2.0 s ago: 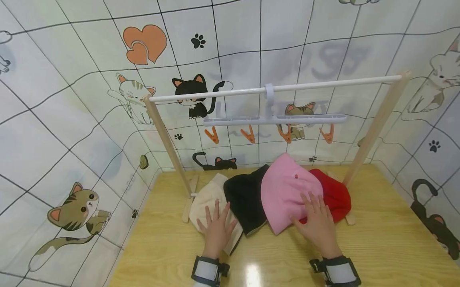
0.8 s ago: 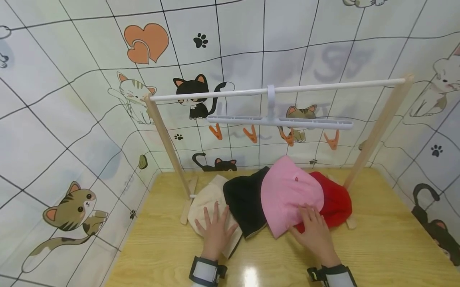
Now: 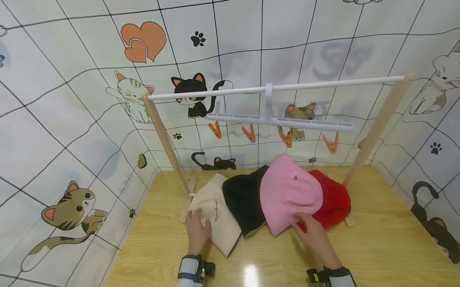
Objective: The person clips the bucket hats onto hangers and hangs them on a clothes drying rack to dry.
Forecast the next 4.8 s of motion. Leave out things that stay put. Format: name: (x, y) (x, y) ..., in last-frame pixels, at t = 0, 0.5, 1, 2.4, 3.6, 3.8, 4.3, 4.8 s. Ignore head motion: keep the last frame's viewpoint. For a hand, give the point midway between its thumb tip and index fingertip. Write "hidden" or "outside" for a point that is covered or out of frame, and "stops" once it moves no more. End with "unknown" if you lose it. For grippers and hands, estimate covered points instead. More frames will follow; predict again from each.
cream bucket hat: (215, 212) (213, 213) (213, 214) (201, 201) (192, 193) (191, 193) (194, 195) (195, 195)
left hand: (207, 216) (194, 215) (194, 211) (187, 187) (183, 178) (183, 179) (186, 180) (187, 181)
right hand: (296, 220) (293, 228) (286, 235) (290, 234) (271, 195) (264, 187) (245, 164) (233, 147)

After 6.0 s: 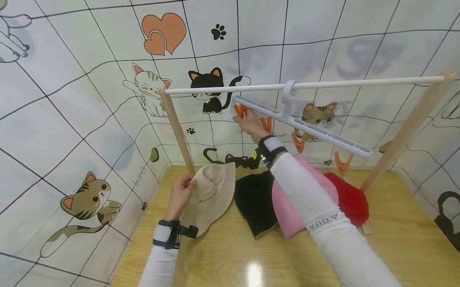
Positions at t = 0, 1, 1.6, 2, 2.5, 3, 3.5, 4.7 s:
cream bucket hat: (211, 194) (212, 193) (215, 190) (217, 183) (215, 178) (213, 179) (210, 179) (205, 183)
white hanger with orange clips: (286, 117) (285, 118) (287, 119) (279, 119) (269, 121) (265, 122) (257, 122) (250, 119)
left hand: (199, 181) (202, 180) (206, 172) (207, 163) (206, 158) (206, 156) (202, 156) (194, 162)
right hand: (241, 109) (227, 111) (220, 119) (214, 124) (206, 131) (204, 135) (202, 138) (223, 168)

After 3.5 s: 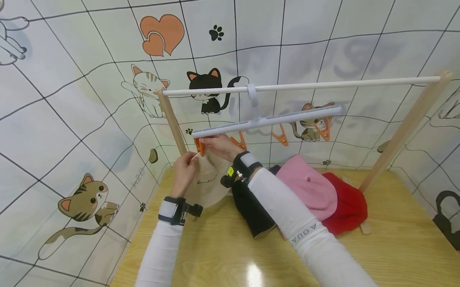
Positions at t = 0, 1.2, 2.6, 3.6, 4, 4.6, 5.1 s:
cream bucket hat: (208, 179) (204, 184) (212, 198) (210, 189) stops
white hanger with orange clips: (256, 123) (248, 120) (244, 113) stops
left hand: (200, 157) (193, 163) (199, 161) (224, 166) (236, 177) (239, 191) (239, 196)
right hand: (200, 139) (222, 168) (256, 211) (267, 213) (268, 215) (268, 218) (270, 221)

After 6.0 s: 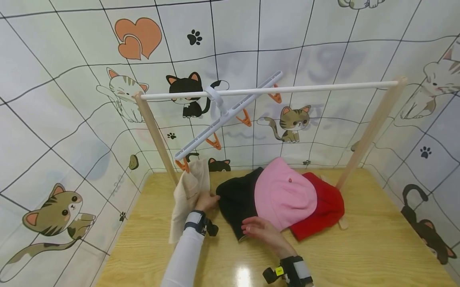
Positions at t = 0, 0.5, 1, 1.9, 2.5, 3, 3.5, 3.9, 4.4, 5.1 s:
black bucket hat: (237, 200) (237, 200) (238, 202) (237, 197) (234, 194) (232, 190) (230, 189) (228, 189) (227, 190) (225, 187)
left hand: (221, 200) (222, 192) (225, 193) (225, 179) (221, 172) (224, 168) stops
right hand: (249, 226) (248, 228) (249, 228) (248, 229) (247, 228) (246, 225) (245, 214) (247, 188) (240, 161) (221, 134)

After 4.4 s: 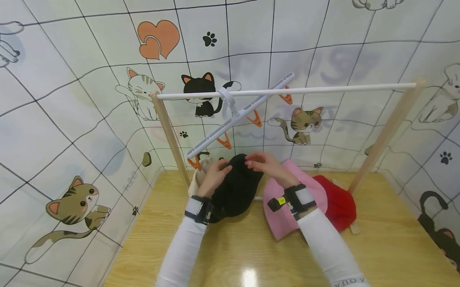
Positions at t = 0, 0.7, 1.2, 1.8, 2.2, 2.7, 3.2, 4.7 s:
black bucket hat: (237, 188) (235, 183) (237, 179) (236, 180) (236, 177) (235, 175) (233, 172) (232, 169)
left hand: (235, 166) (234, 165) (232, 165) (230, 163) (232, 160) (233, 154) (234, 152) (229, 154)
right hand: (250, 160) (232, 133) (226, 129) (228, 130) (229, 130) (229, 130) (228, 131) (233, 132)

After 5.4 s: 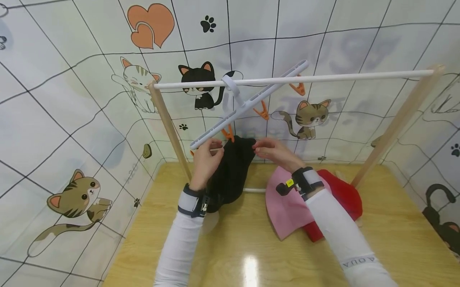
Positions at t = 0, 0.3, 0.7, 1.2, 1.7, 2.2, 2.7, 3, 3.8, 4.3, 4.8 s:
pink bucket hat: (289, 203) (289, 203) (289, 203) (289, 203) (289, 203) (297, 195) (295, 194) (290, 194) (279, 194) (275, 193) (272, 190)
red bucket hat: (342, 199) (342, 199) (342, 199) (342, 199) (342, 199) (342, 199) (331, 219) (324, 221) (314, 215) (309, 213) (311, 212)
left hand: (225, 146) (223, 144) (235, 148) (262, 171) (288, 203) (299, 215) (297, 220) (289, 218) (273, 219) (272, 217) (299, 212)
right hand: (258, 149) (264, 154) (265, 163) (274, 164) (279, 167) (283, 172) (292, 173) (294, 174) (298, 178) (299, 179) (301, 181)

